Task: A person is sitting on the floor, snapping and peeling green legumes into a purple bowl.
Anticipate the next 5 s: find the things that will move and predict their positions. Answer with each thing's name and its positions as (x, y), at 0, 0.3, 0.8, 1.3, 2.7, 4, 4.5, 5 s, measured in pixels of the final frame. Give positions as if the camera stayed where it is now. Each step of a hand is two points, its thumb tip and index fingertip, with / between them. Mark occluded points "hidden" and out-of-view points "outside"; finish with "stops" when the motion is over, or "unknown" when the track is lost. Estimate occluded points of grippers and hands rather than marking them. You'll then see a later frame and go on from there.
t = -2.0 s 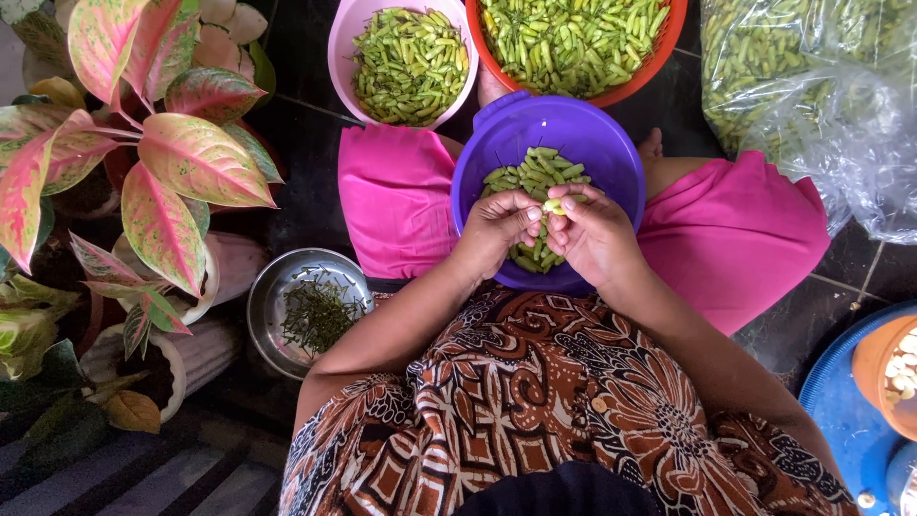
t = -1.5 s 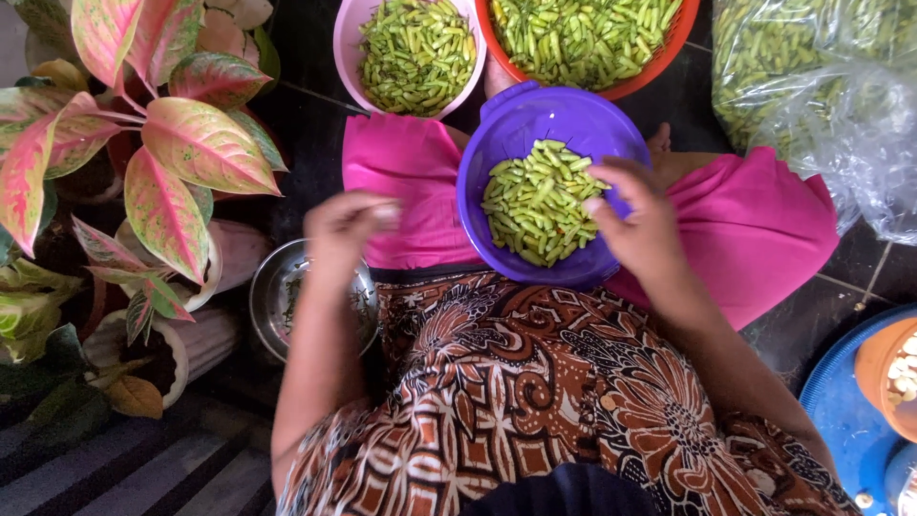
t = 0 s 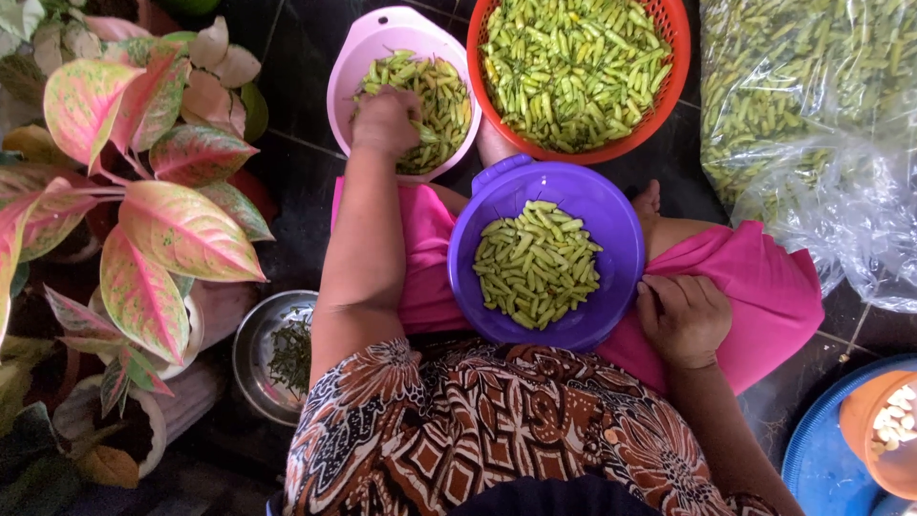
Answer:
handful of green pods: hidden (369, 96) (379, 98) (392, 100) (512, 283) (520, 285) (530, 280) (542, 273)
left hand: (399, 133)/(414, 125) (379, 108)/(381, 94) (413, 117)/(407, 111) (391, 87)/(401, 86) (515, 262)/(528, 258) (504, 255)/(523, 265) (508, 253)/(531, 263) (530, 271)/(530, 270)
right hand: (645, 281)/(649, 276) (646, 280)/(648, 278) (645, 283)/(649, 281) (642, 292)/(647, 289) (571, 276)/(576, 257) (530, 291)/(533, 283) (539, 290)/(545, 285) (546, 275)/(545, 268)

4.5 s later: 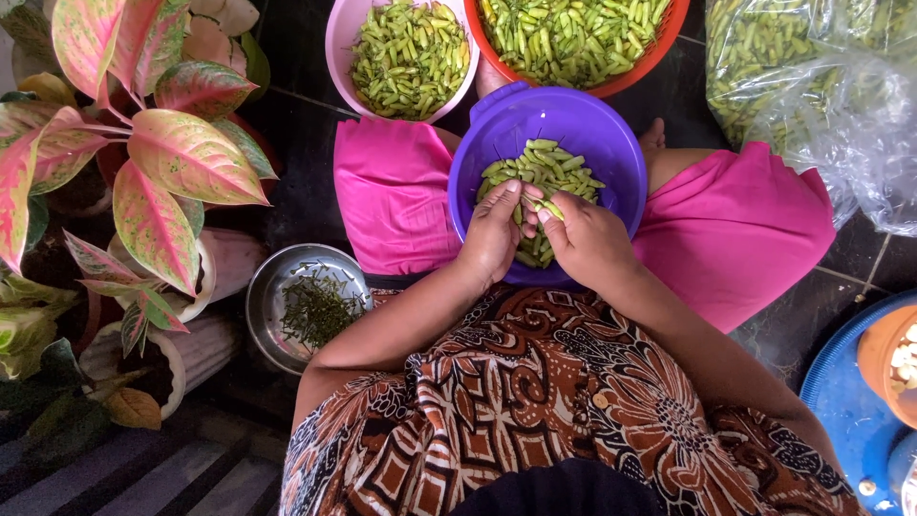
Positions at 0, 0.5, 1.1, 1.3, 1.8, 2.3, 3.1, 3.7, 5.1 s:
handful of green pods: (539, 208) (552, 201) (549, 206) (518, 210) (515, 209) (555, 195) (536, 215) hidden hidden
left hand: (516, 180)/(540, 190) (539, 199)/(539, 199) (537, 197)/(538, 201) (546, 205)/(546, 204) (511, 180)/(517, 187) (511, 179)/(520, 183) (533, 198)/(537, 197) (307, 285)/(305, 273) (400, 60)/(415, 58)
right hand: (548, 217)/(554, 213) (556, 201)/(554, 195) (558, 195)/(562, 175) (566, 193)/(573, 177) (560, 195)/(570, 171) (551, 208)/(559, 198) (543, 208)/(538, 202) (673, 226)/(682, 205) (672, 210)/(676, 195)

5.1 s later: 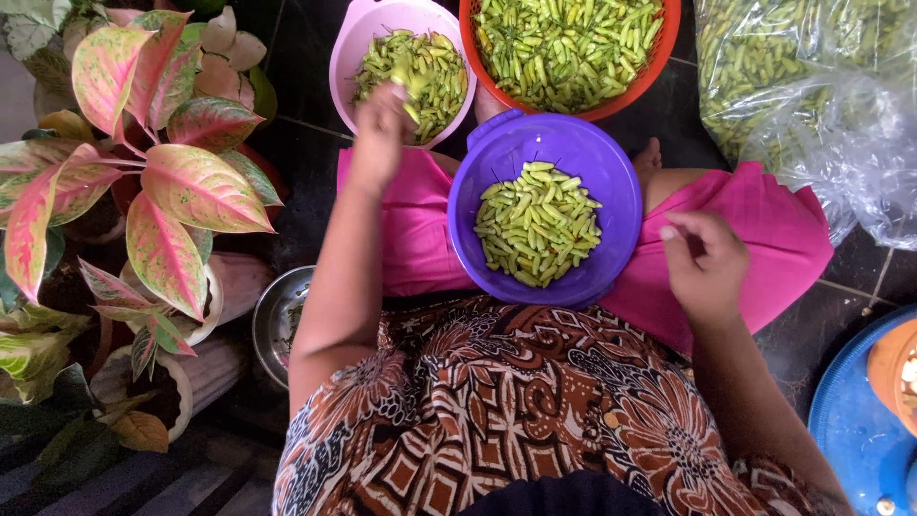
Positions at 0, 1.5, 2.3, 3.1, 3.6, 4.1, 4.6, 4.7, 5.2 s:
handful of green pods: (405, 97) (546, 207) (561, 227) (536, 236) hidden hidden hidden hidden hidden
left hand: (393, 91)/(408, 87) (540, 231)/(527, 245) (550, 243)/(537, 261) (523, 214)/(520, 239) (305, 313)/(298, 325) (361, 153)/(356, 155) (401, 71)/(373, 68) (404, 70)/(371, 66) (380, 55)/(382, 46)
right hand: (668, 233)/(672, 219) (558, 228)/(556, 221) (564, 222)/(560, 214) (538, 242)/(534, 251) (622, 210)/(627, 169) (729, 235)/(733, 218) (732, 228)/(736, 218) (732, 229)/(735, 218) (736, 222)/(741, 214)

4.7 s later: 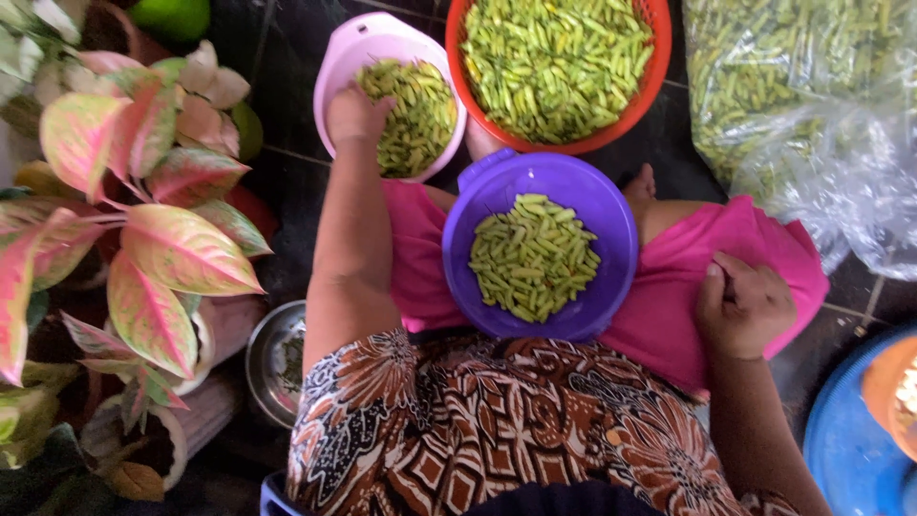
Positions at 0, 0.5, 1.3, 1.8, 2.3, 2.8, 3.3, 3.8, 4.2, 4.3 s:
handful of green pods: hidden (366, 96) (530, 253) (572, 261) (525, 267) (542, 273) (526, 266) (553, 265) stops
left hand: (390, 101)/(357, 97) (366, 89)/(368, 80) (523, 257)/(522, 230) (507, 262)/(506, 241) (514, 271)/(518, 252) (527, 286)/(527, 279) (515, 255)/(519, 250) (521, 264)/(518, 255) (497, 257)/(494, 251) (478, 261)/(476, 254)
right hand: (718, 267)/(721, 256) (722, 260)/(726, 252) (533, 249)/(536, 247) (580, 247)/(567, 232) (534, 268)/(533, 257) (548, 266)/(545, 265) (533, 266)/(534, 259) (536, 261)/(541, 259) (542, 250)/(548, 245) (546, 250)/(553, 242)

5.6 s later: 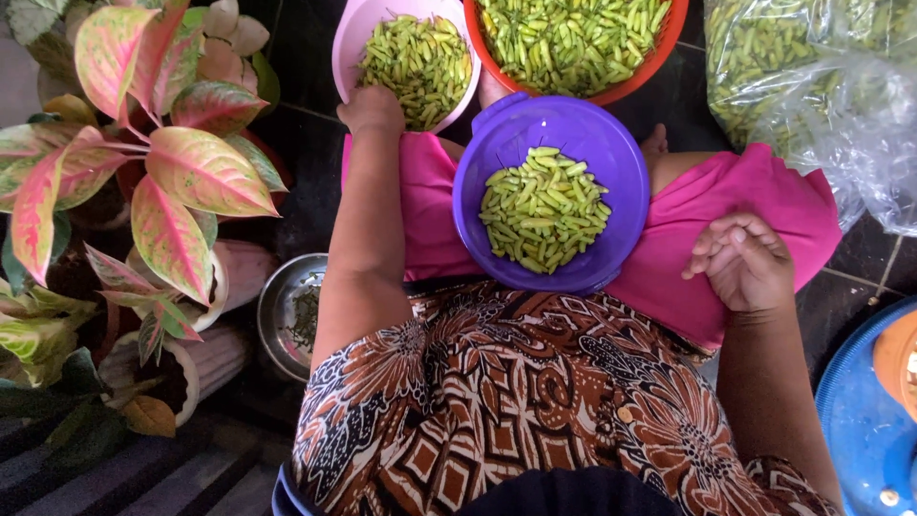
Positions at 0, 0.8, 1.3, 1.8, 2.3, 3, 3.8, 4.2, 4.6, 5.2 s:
pale green pod: hidden (401, 61) (544, 208) (531, 242) hidden hidden hidden hidden hidden hidden
yellow-green pod: hidden hidden hidden hidden hidden hidden (425, 51) (520, 209) (529, 222) (539, 208)
left hand: (387, 107)/(380, 105) (400, 82)/(408, 85) (536, 226)/(536, 211) (501, 225)/(503, 230) (322, 292)/(313, 279) (424, 80)/(425, 74) (407, 37)/(414, 33) (509, 195)/(511, 180) (519, 215)/(519, 197) (513, 197)/(514, 196)
right hand: (740, 232)/(721, 226) (693, 236)/(678, 221) (541, 216)/(537, 208) (536, 248)/(539, 241) (720, 223)/(725, 205) (742, 216)/(749, 206) (740, 210)/(748, 203) (553, 188)/(535, 168) (541, 205)/(533, 200) (584, 193)/(579, 187)

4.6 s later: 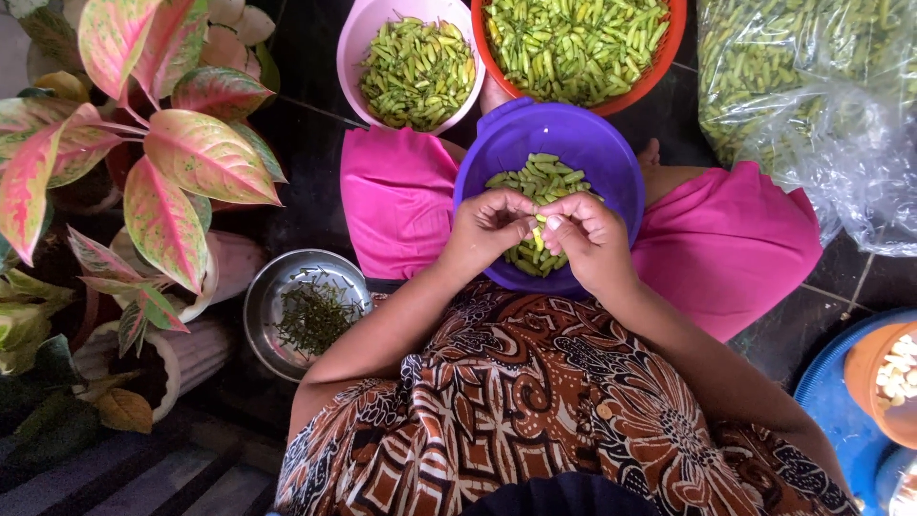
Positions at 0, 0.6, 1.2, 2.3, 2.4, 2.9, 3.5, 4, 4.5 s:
light green pod: hidden hidden hidden hidden hidden hidden (496, 198) (526, 248) (529, 241)
left hand: (528, 227)/(529, 209) (524, 209)/(525, 208) (499, 235)/(506, 230) (385, 89)/(386, 82) (393, 94)/(386, 79) (401, 73)/(399, 69) (498, 171)/(501, 165) (536, 222)/(533, 216) (529, 213)/(526, 208)
right hand: (551, 218)/(544, 212) (594, 208)/(589, 202) (553, 247)/(549, 249) (826, 276)/(853, 250) (799, 273)/(825, 249) (729, 260)/(757, 242) (585, 211)/(577, 174) (567, 195)/(557, 187) (542, 224)/(542, 220)

